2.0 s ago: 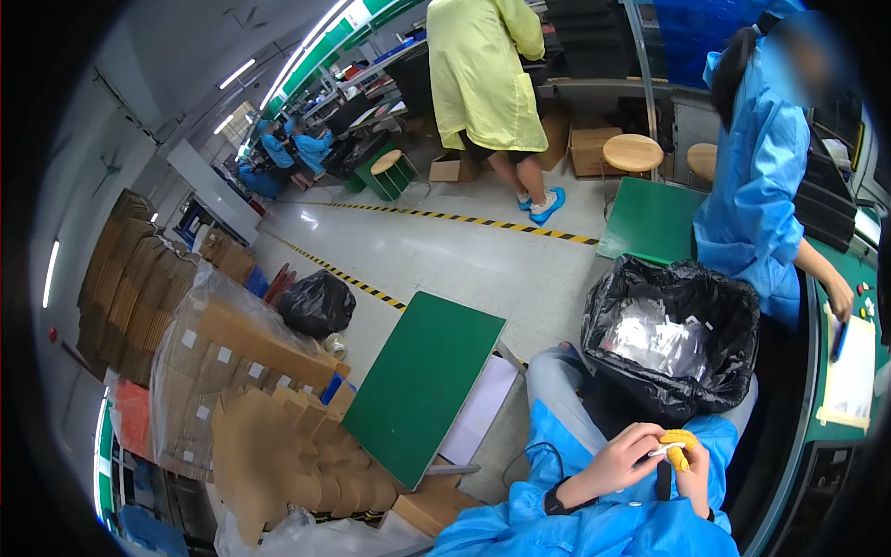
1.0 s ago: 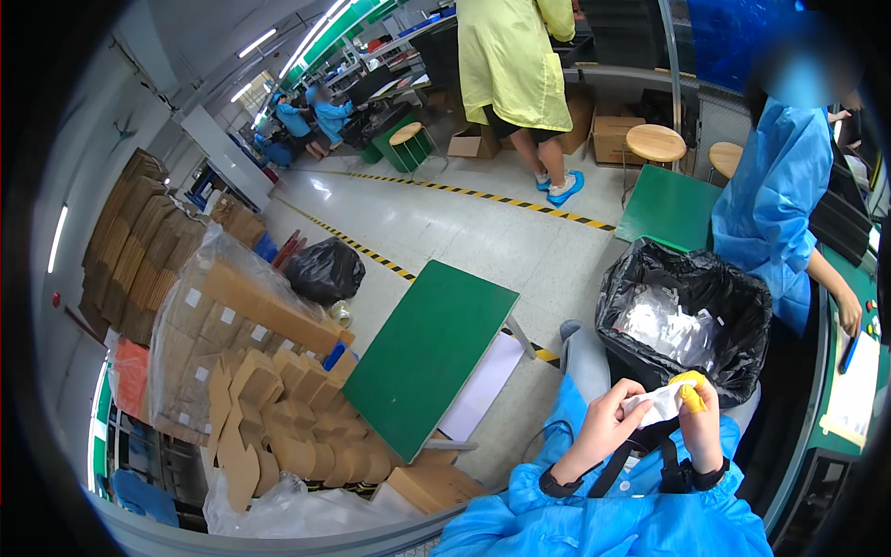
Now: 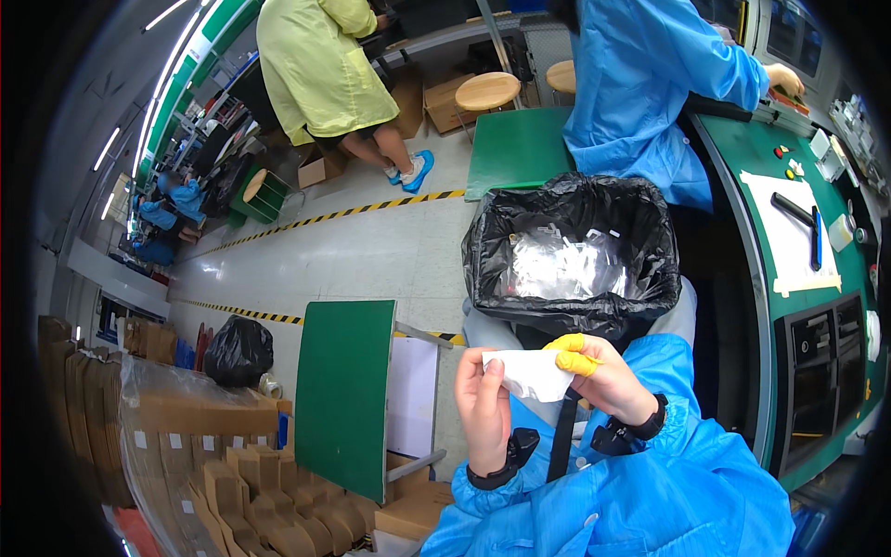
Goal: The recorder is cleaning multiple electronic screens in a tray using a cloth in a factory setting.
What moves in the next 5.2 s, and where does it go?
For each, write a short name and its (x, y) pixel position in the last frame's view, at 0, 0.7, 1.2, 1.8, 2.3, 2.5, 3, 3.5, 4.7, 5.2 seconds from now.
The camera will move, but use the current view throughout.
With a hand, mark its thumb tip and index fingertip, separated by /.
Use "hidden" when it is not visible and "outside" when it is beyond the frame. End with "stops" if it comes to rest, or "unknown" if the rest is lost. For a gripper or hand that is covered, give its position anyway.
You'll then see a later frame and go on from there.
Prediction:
white cleaning cloth: (529, 373) (542, 362) (536, 364) (542, 363) (557, 337) (558, 337) (558, 344) (560, 337) (578, 325) (595, 341)
left hand: (492, 362)/(496, 355) (504, 340)/(504, 332) (522, 335)/(522, 325) (536, 333)/(530, 309) (532, 340)/(527, 316) (543, 346)/(534, 317) (539, 351)/(537, 329) (544, 349)/(541, 326) (568, 335)/(549, 301) (563, 341)/(562, 316)
right hand: (560, 357)/(540, 353) (589, 336)/(555, 342) (565, 362)/(548, 365) (561, 360)/(550, 354) (577, 331)/(567, 328) (578, 330)/(568, 332) (581, 330)/(569, 328) (580, 343)/(580, 317) (601, 337)/(604, 300) (610, 326)/(611, 295)

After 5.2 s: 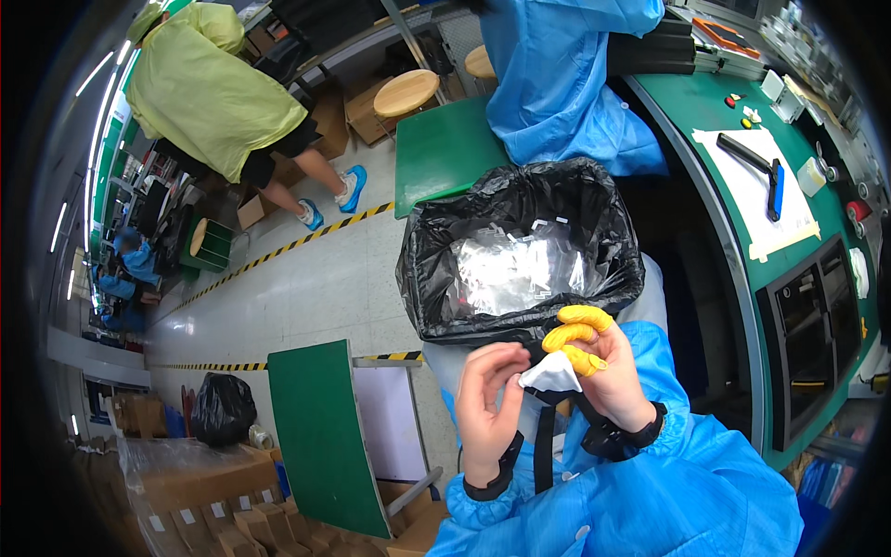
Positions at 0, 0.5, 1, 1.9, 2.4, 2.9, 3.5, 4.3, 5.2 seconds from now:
white cleaning cloth: (551, 373) (545, 386) (537, 377) (542, 387) (639, 390) (686, 386) (829, 358) (781, 363) (793, 346)
left hand: (515, 379)/(507, 354) (527, 379)/(516, 357) (531, 391)/(521, 373) (535, 390)/(515, 359) (628, 383)/(624, 370) (690, 387)/(691, 375) (667, 364)/(665, 361) (661, 357)/(660, 357) (663, 357)/(661, 358)
right hand: (565, 354)/(562, 315) (562, 357)/(556, 314) (558, 373)/(558, 329) (564, 394)/(559, 346) (648, 401)/(651, 358) (689, 401)/(691, 373) (824, 372)/(832, 363) (787, 390)/(781, 377) (795, 373)/(792, 358)

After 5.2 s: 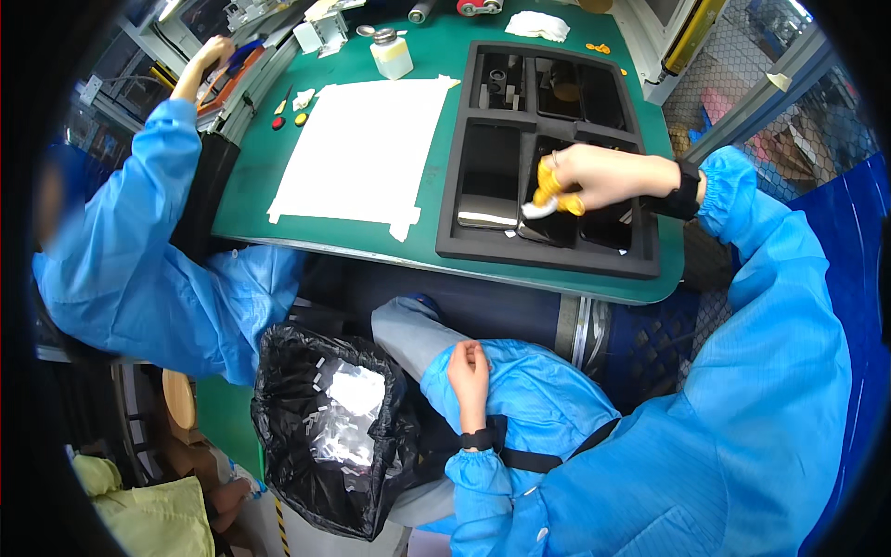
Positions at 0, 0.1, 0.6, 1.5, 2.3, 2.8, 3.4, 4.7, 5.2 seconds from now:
white cleaning cloth: (540, 207) (525, 202) (552, 160) (558, 142) (577, 153) (608, 175) (611, 187) (616, 229) (606, 165)
right hand: (575, 217)/(555, 215) (548, 210)/(522, 206) (572, 174)/(548, 165) (576, 162)/(562, 155) (600, 180)/(580, 172) (625, 191)/(614, 185) (631, 203)/(624, 195) (629, 234)/(620, 222) (618, 179)/(610, 168)

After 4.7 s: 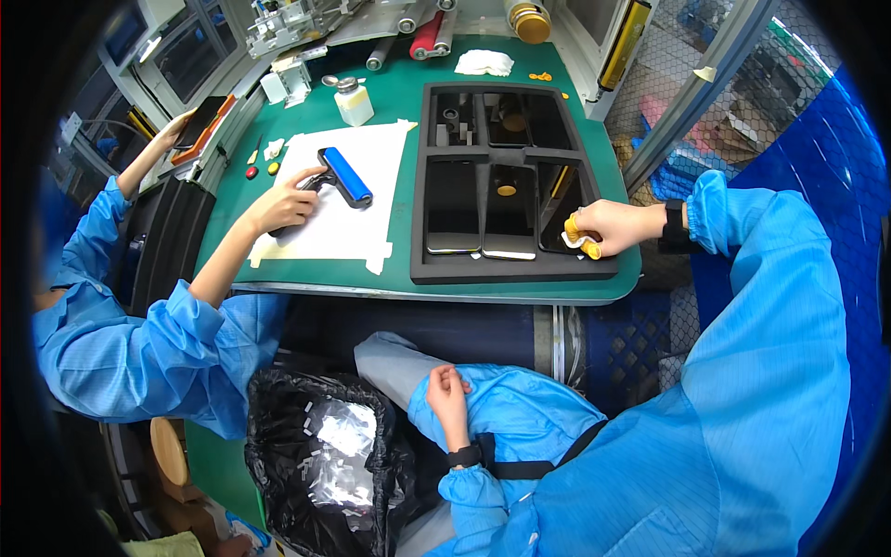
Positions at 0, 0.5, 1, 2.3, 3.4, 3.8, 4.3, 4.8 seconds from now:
white cleaning cloth: (574, 240) (557, 183) (476, 224) (459, 149) (469, 91) (499, 146) (504, 107) (534, 93)
right hand: (587, 242)/(576, 233) (570, 195)/(561, 186) (494, 228)/(480, 220) (467, 144)/(456, 140) (474, 93)/(470, 89) (511, 146)/(501, 143) (516, 111)/(507, 107) (544, 97)/(536, 94)

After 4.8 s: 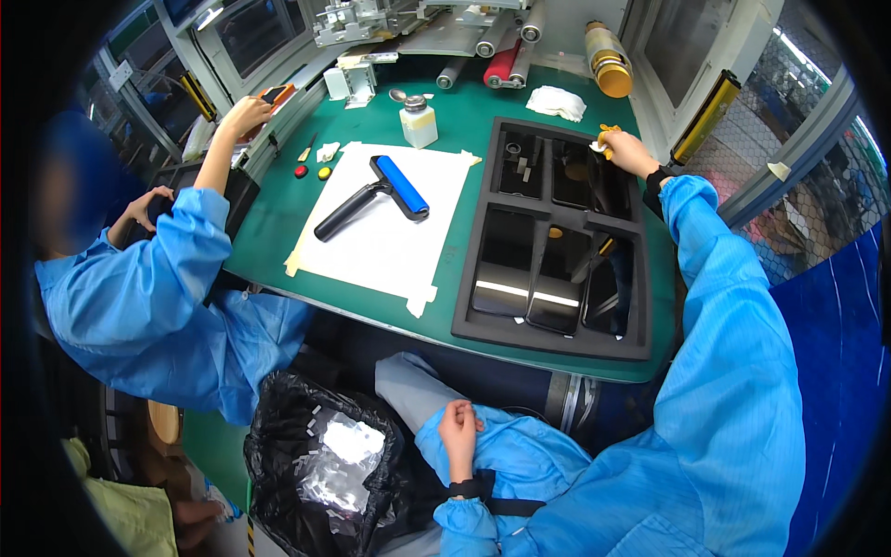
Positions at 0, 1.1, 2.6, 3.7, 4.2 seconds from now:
white cleaning cloth: (599, 145) (608, 162) (578, 227) (461, 483) outside
left hand: (468, 407)/(470, 405) (464, 410)/(465, 408) (459, 413)/(460, 412) (428, 493)/(428, 472) outside
right hand: (607, 151)/(600, 146) (617, 167)/(613, 162) (599, 213)/(584, 206) (476, 479)/(459, 469) outside

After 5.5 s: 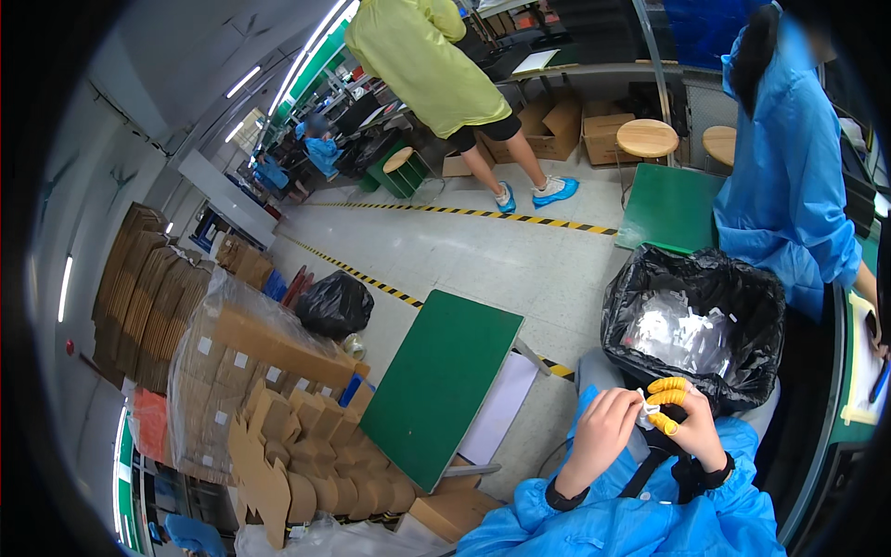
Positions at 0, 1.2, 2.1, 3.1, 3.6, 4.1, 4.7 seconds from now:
white cleaning cloth: (646, 412) (661, 403) (658, 406) (661, 415) (657, 417) (663, 415) (665, 416)
left hand: (640, 407)/(637, 400) (657, 413)/(651, 399) (644, 411)/(641, 401) (647, 407)/(644, 402) (642, 410)/(639, 404) (649, 417)/(643, 407) (651, 422)/(644, 416)
right hand: (653, 418)/(655, 403) (668, 406)/(670, 394) (667, 411)/(668, 401) (671, 420)/(674, 409) (659, 429)/(665, 417) (670, 419)/(671, 407) (680, 415)/(677, 407)

